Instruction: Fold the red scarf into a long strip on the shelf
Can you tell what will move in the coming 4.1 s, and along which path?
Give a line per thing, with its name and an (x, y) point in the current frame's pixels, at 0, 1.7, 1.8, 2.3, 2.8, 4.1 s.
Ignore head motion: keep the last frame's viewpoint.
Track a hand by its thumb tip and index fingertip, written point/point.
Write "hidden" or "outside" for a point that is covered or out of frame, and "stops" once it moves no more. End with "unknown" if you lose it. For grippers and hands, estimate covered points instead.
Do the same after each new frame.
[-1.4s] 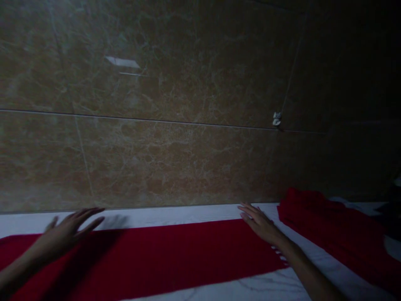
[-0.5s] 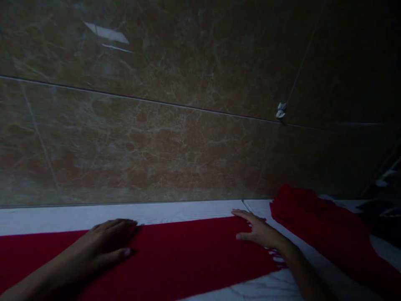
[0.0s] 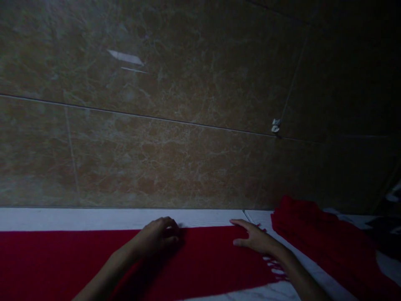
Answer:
red fringed scarf: (128, 268) (147, 255) (148, 258) (142, 265) (115, 292) (84, 276)
left hand: (174, 240)/(177, 235) (173, 251)/(177, 232) (173, 248)/(176, 234) (175, 244)/(179, 238) (173, 269)/(180, 265) (17, 245)/(27, 239)
right hand: (231, 244)/(229, 222) (240, 255)/(240, 237) (240, 250)/(242, 242) (243, 236)/(240, 237) (273, 268)/(264, 271) (264, 267)/(247, 247)

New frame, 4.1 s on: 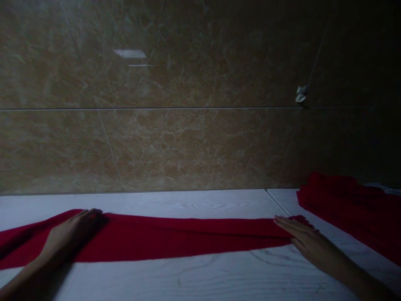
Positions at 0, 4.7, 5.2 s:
red fringed scarf: (141, 238) (122, 254) (123, 253)
left hand: (95, 218)/(98, 215) (39, 258)/(47, 259) (41, 260)/(47, 255)

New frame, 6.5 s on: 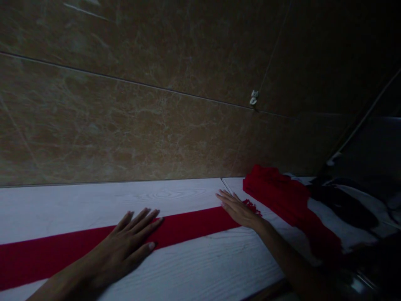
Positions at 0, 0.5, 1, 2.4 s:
red fringed scarf: (88, 247) (120, 242) (127, 240) (121, 241)
left hand: (153, 245)/(163, 219) (213, 207)/(214, 205) (217, 208)/(216, 210) (227, 229)/(224, 210)
right hand: (221, 205)/(215, 196) (233, 208)/(231, 205) (231, 209)/(231, 207) (232, 221)/(223, 207)

